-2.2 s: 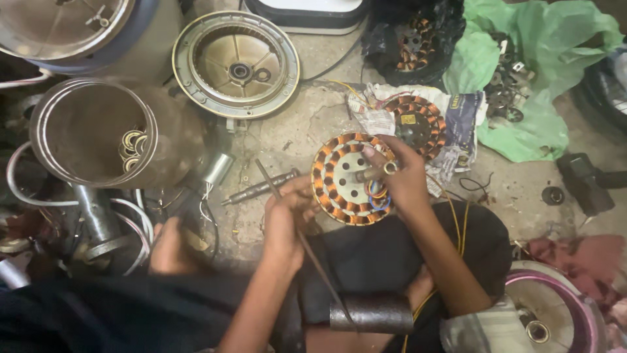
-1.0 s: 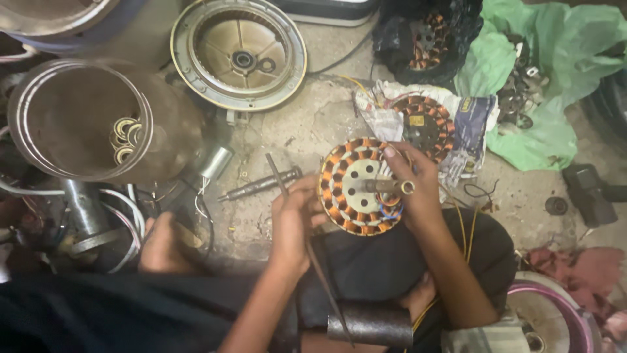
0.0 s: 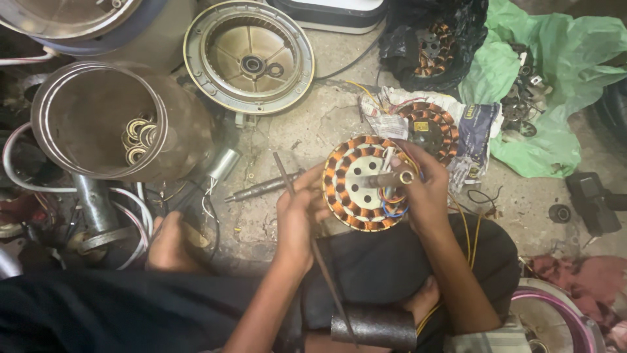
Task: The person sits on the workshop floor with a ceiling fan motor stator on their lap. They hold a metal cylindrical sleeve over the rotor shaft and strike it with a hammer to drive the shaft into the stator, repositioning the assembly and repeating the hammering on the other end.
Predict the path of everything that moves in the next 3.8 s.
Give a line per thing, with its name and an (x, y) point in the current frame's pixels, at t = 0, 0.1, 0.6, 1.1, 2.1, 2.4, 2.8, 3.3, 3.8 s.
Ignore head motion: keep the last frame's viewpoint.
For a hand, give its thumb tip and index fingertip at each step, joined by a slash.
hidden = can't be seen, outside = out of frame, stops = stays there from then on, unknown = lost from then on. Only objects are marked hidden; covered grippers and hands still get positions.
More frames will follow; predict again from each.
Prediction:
long dark tapered metal rod: (315, 249) (313, 247) (313, 246) (282, 215) (277, 334) (262, 275) (256, 256) (264, 242) (276, 241)
left hand: (309, 194)/(323, 167) (307, 192)/(320, 166) (310, 193)/(321, 167) (261, 169)/(281, 163) (338, 328)/(308, 314) (289, 277)/(296, 267) (281, 248)/(297, 250) (277, 233)/(304, 225) (288, 230)/(318, 226)
right hand: (398, 163)/(397, 145) (398, 167)/(397, 143) (394, 162)/(393, 143) (406, 178)/(407, 135) (448, 133)/(439, 120) (446, 136)/(437, 120) (443, 137)/(436, 122) (438, 138)/(434, 122) (430, 140)/(426, 121)

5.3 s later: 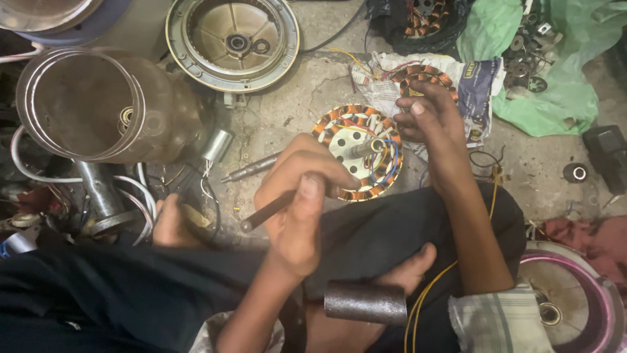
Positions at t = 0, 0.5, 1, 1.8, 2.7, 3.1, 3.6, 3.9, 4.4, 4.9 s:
long dark tapered metal rod: (299, 193) (291, 192) (308, 165) hidden hidden (321, 157) (315, 146) (318, 134) hidden hidden
solid dark metal cylinder: (365, 303) (365, 303) (362, 323) hidden hidden hidden hidden hidden hidden (232, 317)
left hand: (312, 180)/(345, 186) (310, 175)/(330, 183) (329, 152)/(343, 162) (331, 127)/(348, 113) (335, 153)/(336, 130) (343, 145)/(363, 143) (339, 143)/(352, 135) (341, 147)/(354, 136) (348, 153)/(351, 118) (345, 144)/(348, 111)
right hand: (417, 107)/(416, 84) (415, 111)/(414, 90) (381, 289)/(390, 251) (284, 291)/(213, 158) (251, 343)/(244, 243) unknown

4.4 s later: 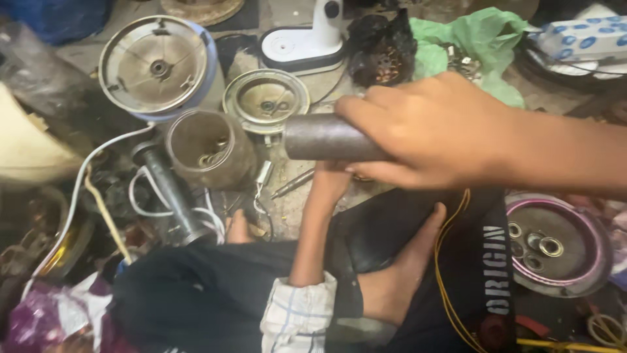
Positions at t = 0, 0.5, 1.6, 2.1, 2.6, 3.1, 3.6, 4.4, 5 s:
copper-wound stator with shaft: (361, 176) (361, 176) (365, 151) (366, 150) (368, 150) (371, 148) (373, 143) (372, 147) (293, 133)
long dark tapered metal rod: hidden hidden (342, 149) (341, 148) (352, 158) (352, 158) (400, 165) (495, 181) (438, 201)
solid dark metal cylinder: (341, 138) (339, 128) (442, 149) (324, 223) (317, 241) (387, 327) (417, 315) (417, 315) hidden
left hand: (359, 151)/(356, 128) (356, 146)/(353, 124) (361, 173)/(332, 127) (391, 176)/(336, 119) (390, 173)/(336, 118) (391, 171)/(340, 117) (395, 163)/(351, 110) (390, 133)/(352, 112) (260, 117)/(303, 82)
right hand: (346, 170)/(331, 95) (362, 166)/(359, 107) (439, 186)/(450, 144) (331, 244)/(323, 219) (332, 230)/(321, 200) outside/(386, 300) (366, 175)/(361, 136) (527, 148)/(527, 143) (465, 163)/(461, 159)

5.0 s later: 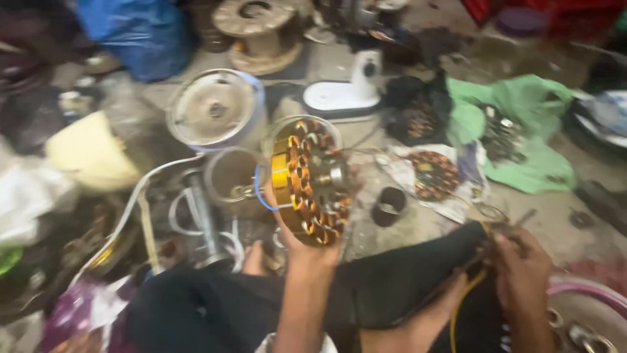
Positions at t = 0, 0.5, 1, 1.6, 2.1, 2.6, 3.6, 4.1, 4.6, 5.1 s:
copper-wound stator with shaft: (308, 181) (273, 233) (298, 232) (253, 337) (328, 323) (506, 296) (583, 321) (575, 313) (538, 270) (509, 317)
long dark tapered metal rod: (465, 270) (472, 249) (470, 255) hidden hidden hidden (431, 284) stops
left hand: (276, 166)/(319, 139) (268, 205)/(325, 159) (243, 211)/(291, 161) (227, 280)/(286, 208) (241, 294)/(311, 214) outside/(516, 248) (542, 273)/(561, 251) (530, 267)/(550, 249) (498, 237)/(548, 237) (496, 257)/(571, 265)
right hand: (497, 232)/(493, 228) (494, 221)/(493, 219) (491, 224)/(491, 216) (458, 247)/(484, 211) (412, 295)/(410, 245) (503, 273)/(515, 241) (570, 305)/(588, 268) (550, 292)/(567, 255) (547, 291)/(557, 248) outside/(572, 306)

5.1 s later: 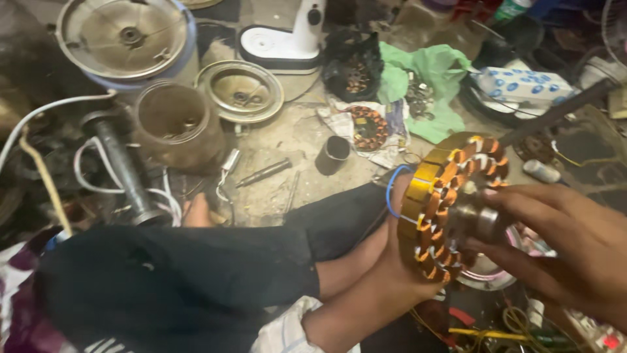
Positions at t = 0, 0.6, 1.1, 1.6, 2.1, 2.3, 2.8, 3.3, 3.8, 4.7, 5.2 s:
copper-wound stator with shaft: (454, 208) (468, 233) (347, 131) (360, 135) (347, 141) (343, 142) stops
slim steel punch: (292, 192) (292, 192) (292, 192) (292, 192) (292, 192) (292, 192) (291, 190) (291, 189) (305, 105) (324, 117) (333, 114)
left hand: (432, 177)/(481, 175) (454, 209)/(465, 174) (307, 114)/(308, 136) (344, 136)/(328, 120) (321, 138)/(303, 128) (311, 149)/(307, 145) (305, 143)/(305, 147) (290, 196)/(282, 193) (297, 111)/(291, 99) (326, 128)/(323, 118) (327, 133)/(329, 124)
right hand: (476, 246)/(494, 192) (479, 218)/(451, 231) (397, 133)/(373, 140) (387, 143)/(368, 150) (350, 158)/(355, 144) (350, 162)/(356, 144) (356, 158)/(360, 146) (384, 147)/(389, 147) (383, 149)/(383, 152) (383, 152)/(381, 156) (381, 153)/(379, 156)

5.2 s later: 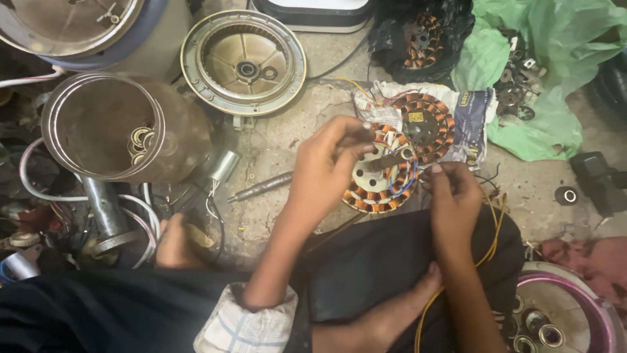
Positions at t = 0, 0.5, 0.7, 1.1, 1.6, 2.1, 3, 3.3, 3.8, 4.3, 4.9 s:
slim steel punch: (367, 130) (370, 147) (375, 140) (343, 126) (354, 121) (311, 137) (316, 134) (316, 132) (326, 129) (348, 136) (366, 143)
left hand: (357, 148)/(363, 133) (368, 156)/(369, 142) (367, 152)/(369, 136) (345, 137)/(350, 116) (350, 135)/(334, 98) (315, 124)/(322, 116) (322, 135)/(331, 141) (321, 132)/(334, 137) (337, 135)/(333, 114) (358, 145)/(354, 134) (369, 153)/(367, 138)
right hand: (437, 168)/(433, 170) (426, 171)/(427, 172) (426, 171)/(426, 172) (425, 172)/(427, 172) (424, 171)/(424, 173) (416, 175)/(420, 160) (412, 184)/(414, 157) stops

